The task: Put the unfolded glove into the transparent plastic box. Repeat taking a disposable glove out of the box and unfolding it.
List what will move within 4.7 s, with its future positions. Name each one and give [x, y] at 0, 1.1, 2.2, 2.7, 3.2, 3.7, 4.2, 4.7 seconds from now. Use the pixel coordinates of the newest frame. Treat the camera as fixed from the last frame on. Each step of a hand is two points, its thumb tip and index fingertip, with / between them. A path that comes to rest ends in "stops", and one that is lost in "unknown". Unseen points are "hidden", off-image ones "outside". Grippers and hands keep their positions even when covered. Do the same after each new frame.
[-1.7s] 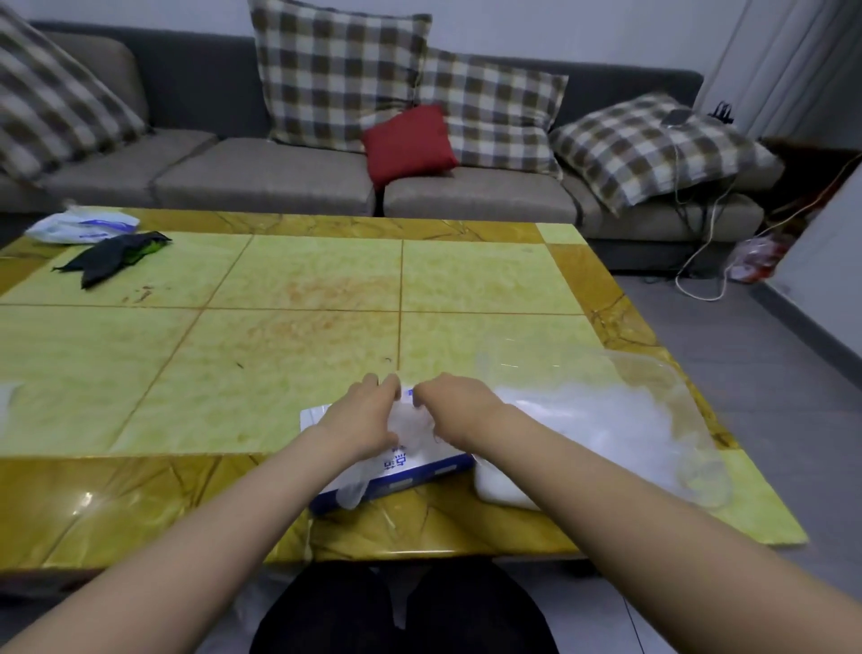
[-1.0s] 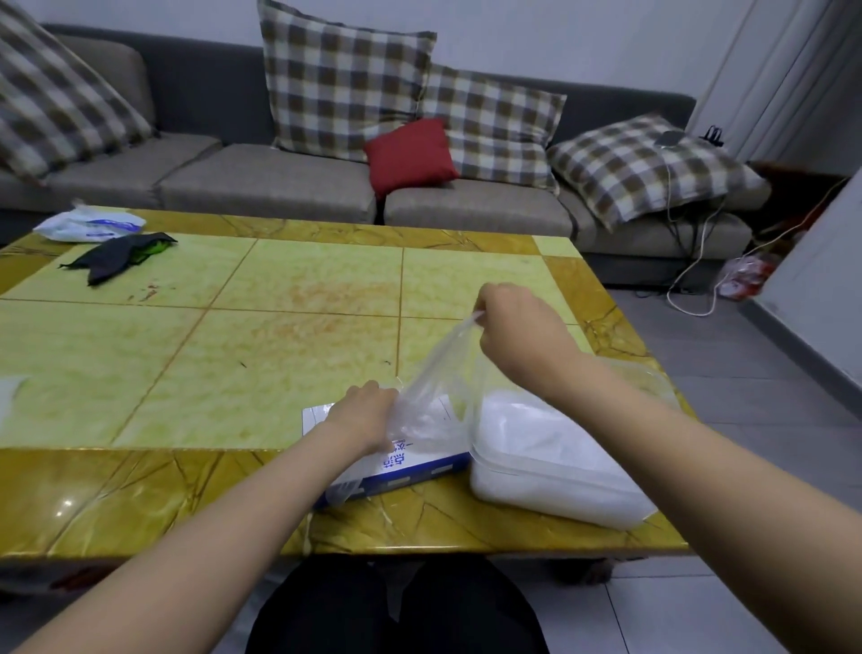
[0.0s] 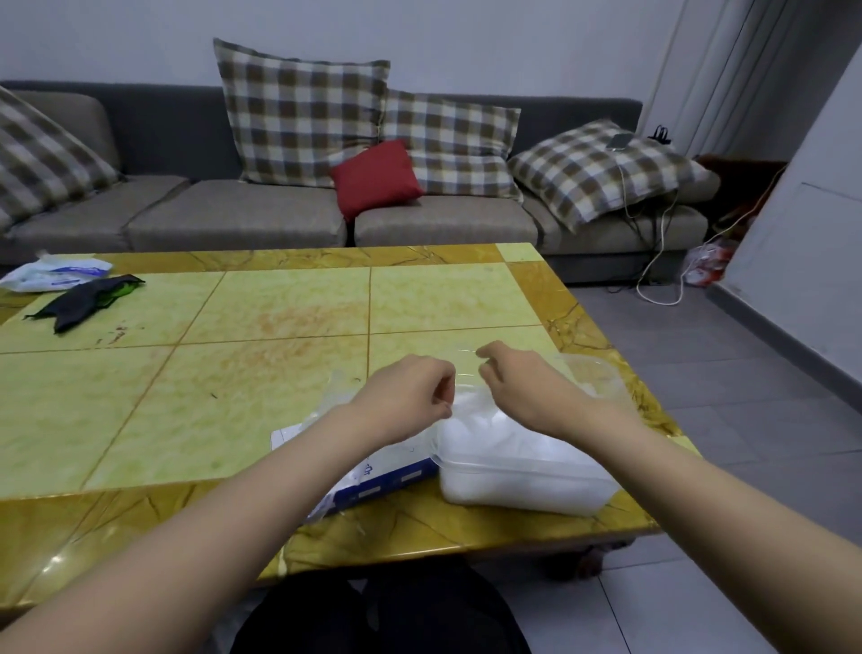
clear disposable glove: [462, 384] [498, 392] [487, 380] [569, 304] [515, 416] [536, 422] [507, 439] [518, 441]
left hand: [451, 402]/[446, 401] [464, 359]/[452, 365] [475, 351]/[477, 351] [514, 260]/[509, 260] [440, 390]/[475, 406] [519, 396]/[516, 394] [462, 453]/[486, 428] [497, 408]/[519, 416]
right hand: [482, 369]/[478, 345] [560, 355]/[535, 355] [489, 373]/[473, 305] [620, 254]/[600, 246] [519, 428]/[507, 419] [556, 393]/[548, 376] [538, 472]/[510, 427] [549, 428]/[523, 431]

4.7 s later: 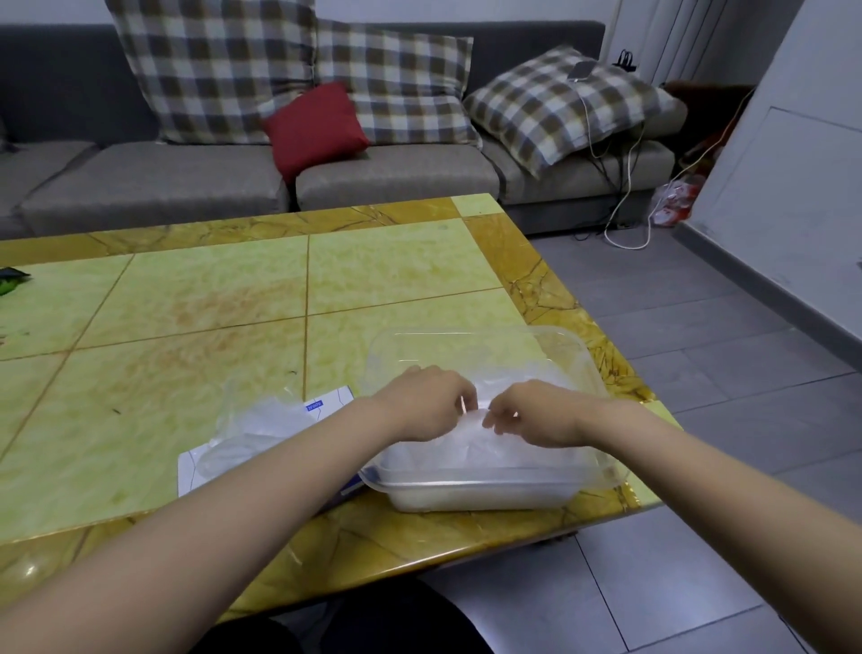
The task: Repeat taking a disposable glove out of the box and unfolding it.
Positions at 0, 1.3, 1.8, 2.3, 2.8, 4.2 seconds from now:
clear disposable glove: hidden hidden [296, 451] [281, 443] [279, 393] [403, 381]
blue and white glove box: [272, 456] [272, 456] [272, 456] [272, 456] [283, 480] [274, 472]
left hand: [446, 401]/[474, 405] [458, 393]/[454, 363] [302, 454]/[287, 423] [259, 455]/[271, 443] [270, 472]/[274, 448] [342, 304]/[331, 325]
right hand: [509, 416]/[481, 420] [493, 391]/[472, 377] [303, 453]/[286, 412] [320, 434]/[307, 433] [330, 339]/[336, 348] [435, 341]/[447, 337]

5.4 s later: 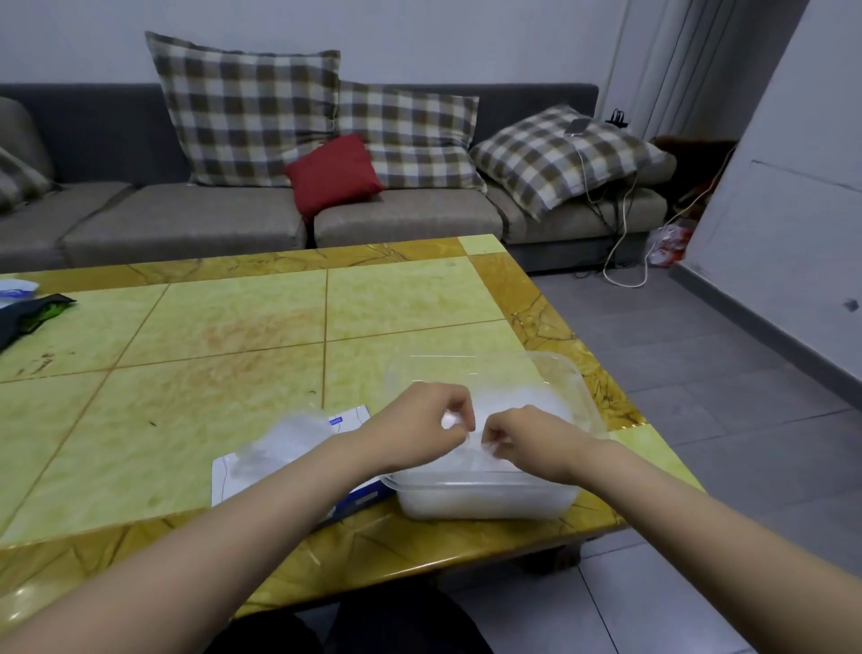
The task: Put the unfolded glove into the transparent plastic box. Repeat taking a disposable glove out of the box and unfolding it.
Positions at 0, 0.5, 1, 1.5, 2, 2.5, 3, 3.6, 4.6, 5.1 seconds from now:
clear disposable glove: hidden hidden hidden hidden hidden [298, 453] [294, 415] [343, 410] [376, 370] [387, 376]
left hand: [459, 421]/[471, 428] [434, 397]/[446, 403] [426, 463]/[463, 430] [440, 468]/[459, 431] [323, 428]/[326, 411] [266, 463]/[288, 439] [278, 388]/[284, 391] [264, 389]/[283, 386] [322, 346]/[328, 375] [321, 348]/[347, 378]
right hand: [498, 441]/[483, 441] [493, 401]/[490, 408] [531, 466]/[485, 428] [495, 430]/[491, 411] [367, 423]/[335, 401] [328, 457]/[320, 447] [286, 427]/[284, 377] [421, 373]/[399, 364] [434, 358]/[434, 360] [400, 380]/[424, 359]

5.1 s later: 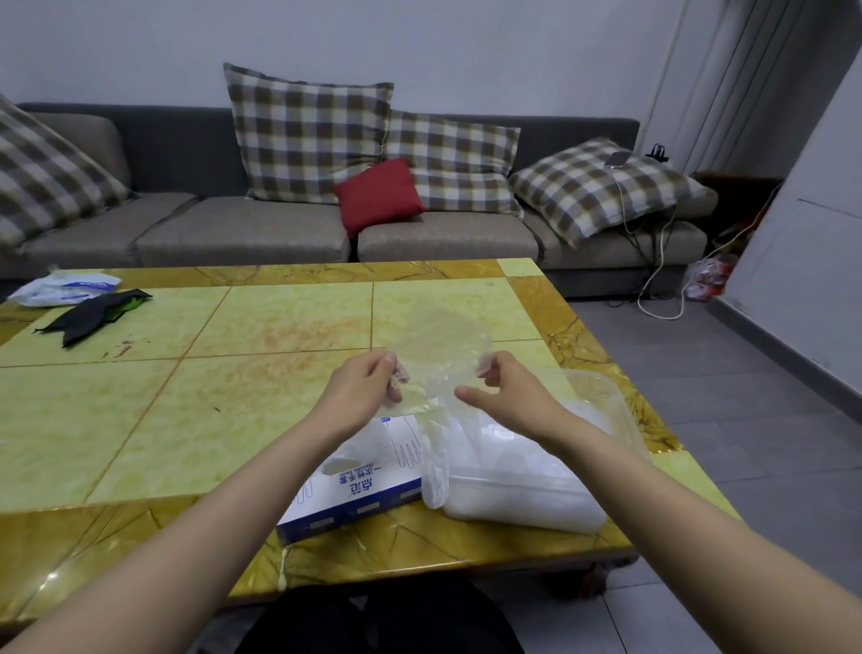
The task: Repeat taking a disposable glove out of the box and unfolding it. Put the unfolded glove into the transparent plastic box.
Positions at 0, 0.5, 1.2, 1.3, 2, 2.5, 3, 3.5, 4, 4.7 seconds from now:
clear disposable glove: [442, 378] [440, 365] [455, 419] [453, 412] [511, 356] [513, 421] [516, 454] [516, 455] hidden hidden
left hand: [386, 348]/[408, 376] [392, 379]/[399, 409] [443, 344]/[445, 348] [430, 343]/[434, 347] [443, 365]/[456, 366] [473, 402]/[450, 421] [475, 473]/[496, 437] [473, 476]/[493, 436] [390, 383]/[384, 375] [354, 415]/[348, 420]
right hand: [453, 383]/[474, 366] [485, 359]/[473, 375] [467, 371]/[475, 362] [476, 406]/[484, 374] [581, 393]/[547, 387] [558, 422]/[531, 426] [547, 481]/[526, 428] [548, 481]/[533, 445] [457, 394]/[425, 375] [388, 417]/[383, 417]

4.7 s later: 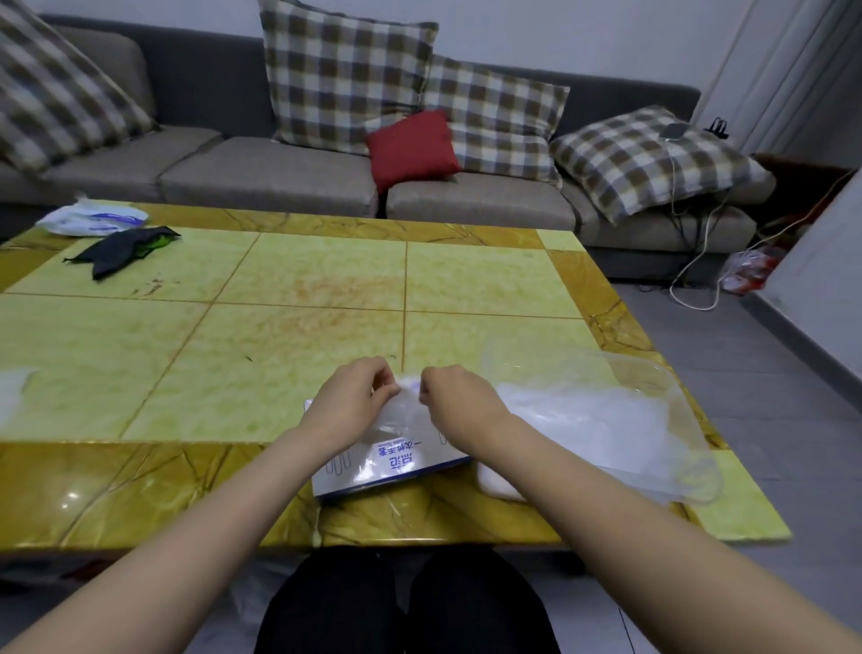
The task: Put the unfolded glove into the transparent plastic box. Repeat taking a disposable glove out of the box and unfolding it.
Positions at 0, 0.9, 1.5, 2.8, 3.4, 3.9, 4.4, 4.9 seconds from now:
clear disposable glove: [404, 405] [442, 401] [490, 371] [568, 395] [589, 376] [625, 279] [564, 407] [564, 433]
left hand: [398, 381]/[392, 386] [430, 382]/[428, 385] [434, 414]/[426, 379] [563, 348]/[554, 355] [582, 341]/[578, 338] [562, 273]/[572, 271] [515, 407]/[529, 407] [536, 451]/[558, 406]
right hand: [434, 387]/[427, 386] [444, 399]/[445, 356] [542, 327]/[543, 341] [571, 364]/[577, 361] [589, 383]/[589, 386] [690, 311]/[668, 295] [590, 454]/[587, 438] [575, 456]/[559, 402]

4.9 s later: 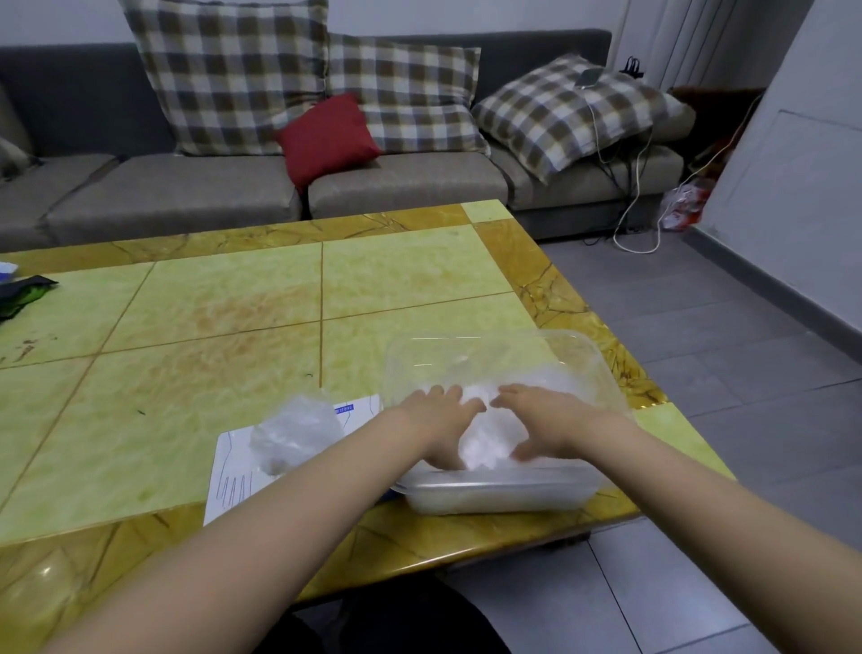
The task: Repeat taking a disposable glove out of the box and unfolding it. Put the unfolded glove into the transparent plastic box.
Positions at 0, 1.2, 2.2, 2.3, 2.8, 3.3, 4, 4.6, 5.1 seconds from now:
clear disposable glove: [296, 432] [296, 432] [286, 444] [292, 443] [329, 396] [396, 407] [450, 357] [429, 344] [383, 369]
blue and white glove box: [296, 461] [296, 461] [304, 479] stops
left hand: [463, 454]/[484, 397] [307, 405]/[310, 375] [292, 449]/[295, 419] [288, 443]/[293, 419] [313, 432]/[317, 375] [382, 374]/[376, 338] [386, 295]/[397, 308] [359, 313]/[368, 294] [343, 481]/[321, 484]
right hand: [506, 449]/[485, 392] [336, 402]/[302, 367] [334, 440]/[318, 442] [343, 413]/[327, 411] [403, 325]/[396, 333] [423, 331]/[423, 349] [543, 299]/[509, 298] [495, 299]/[497, 315] [415, 349]/[424, 362]

